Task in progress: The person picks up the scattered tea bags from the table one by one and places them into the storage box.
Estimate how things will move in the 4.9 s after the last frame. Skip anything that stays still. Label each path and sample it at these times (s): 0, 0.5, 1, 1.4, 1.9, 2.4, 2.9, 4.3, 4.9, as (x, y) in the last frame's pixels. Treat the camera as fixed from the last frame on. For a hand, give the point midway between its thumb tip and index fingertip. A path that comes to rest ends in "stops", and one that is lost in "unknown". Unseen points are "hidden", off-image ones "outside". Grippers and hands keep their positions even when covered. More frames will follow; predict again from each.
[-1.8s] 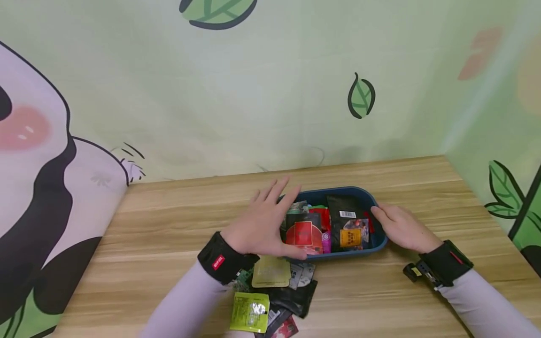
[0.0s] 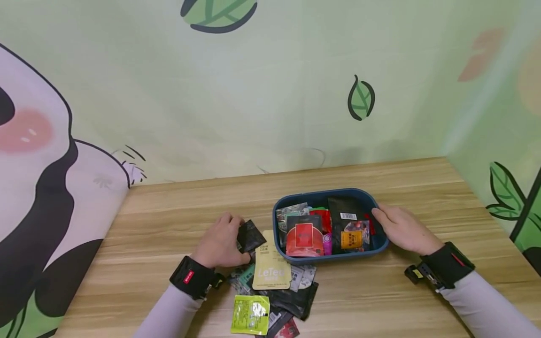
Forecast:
black tea bag: (249, 237) (253, 212) (317, 196) (351, 194) (358, 212) stops
pale yellow tea bag: (271, 263) (271, 263) (271, 263) (271, 263) (271, 263) (271, 263) (271, 263) (271, 257) (273, 248)
left hand: (246, 233) (250, 212) (305, 196) (335, 194) (342, 193) (304, 209) (272, 236) (272, 257) (271, 245)

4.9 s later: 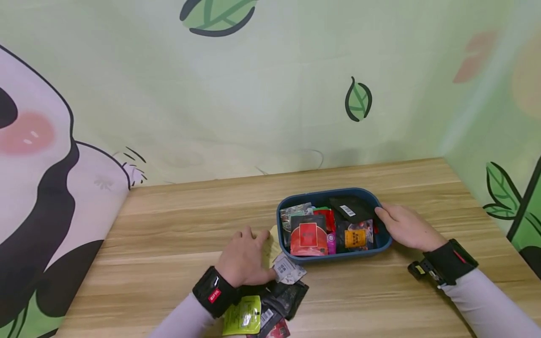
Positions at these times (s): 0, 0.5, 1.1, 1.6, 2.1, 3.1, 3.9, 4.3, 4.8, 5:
pale yellow tea bag: (271, 248) (253, 218) (299, 195) (333, 194) (324, 206) stops
lime green tea bag: (243, 315) (243, 315) (243, 315) (243, 315) (243, 315) (243, 315) (244, 313) (244, 302) (285, 257) (303, 240)
left hand: (270, 245) (248, 221) (285, 201) (315, 197) (307, 204) (250, 278) (249, 302) (247, 293) (284, 252) (299, 237)

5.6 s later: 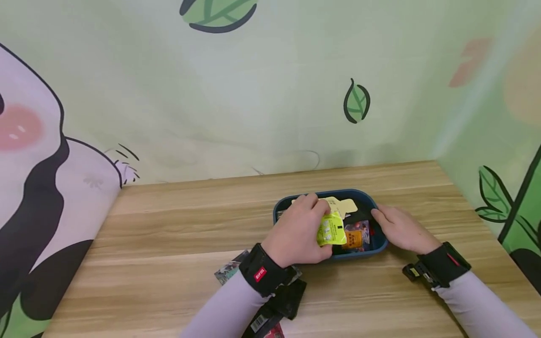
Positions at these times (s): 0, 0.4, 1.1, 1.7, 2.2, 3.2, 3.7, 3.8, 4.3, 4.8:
lime green tea bag: (331, 228) (333, 241) stops
white patterned tea bag: (286, 271) (286, 271) (286, 271) (286, 271) (283, 269) (247, 239) (292, 222) (305, 221) (344, 201) (348, 205)
left hand: (322, 226) (334, 221) (288, 237) (279, 254) (277, 260) (242, 235) (282, 218) (294, 217) (330, 200) (339, 194)

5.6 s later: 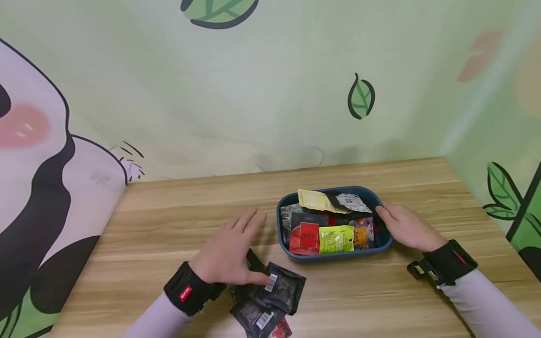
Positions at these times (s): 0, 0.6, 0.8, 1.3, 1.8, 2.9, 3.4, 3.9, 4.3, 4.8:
black tea bag: (281, 288) (281, 288) (285, 291) (288, 296) (298, 282) (358, 190) (354, 202) stops
left hand: (267, 238) (283, 280) (289, 282) (288, 287) (295, 272) (351, 189) (328, 200) (275, 228) (266, 264) (268, 281)

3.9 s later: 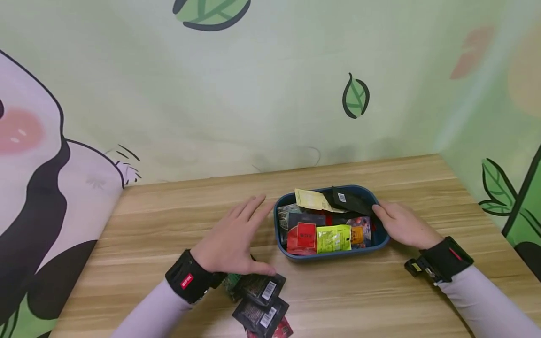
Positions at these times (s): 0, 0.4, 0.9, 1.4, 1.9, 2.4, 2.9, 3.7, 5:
black tea bag: (263, 286) (263, 286) (262, 289) (262, 292) (280, 268) (326, 220) (362, 205) (361, 233) (361, 233)
left hand: (272, 229) (264, 265) (266, 282) (265, 283) (283, 261) (323, 216) (354, 202) (335, 210) (241, 267)

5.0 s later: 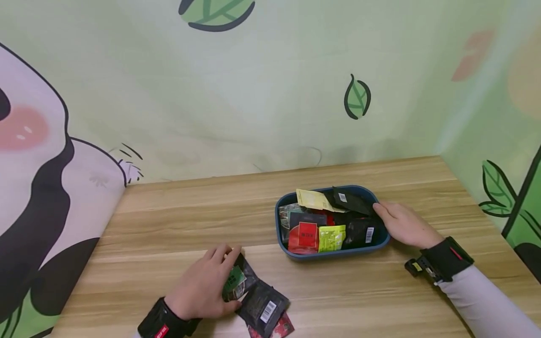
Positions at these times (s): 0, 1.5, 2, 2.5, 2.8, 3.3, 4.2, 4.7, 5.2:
dark tea bag with green label: (238, 280) (239, 277) (239, 257) (287, 227) (314, 218) (305, 230) stops
left hand: (242, 265) (240, 269) (239, 249) (278, 220) (302, 213) (315, 209) (264, 279) (267, 294) (267, 297)

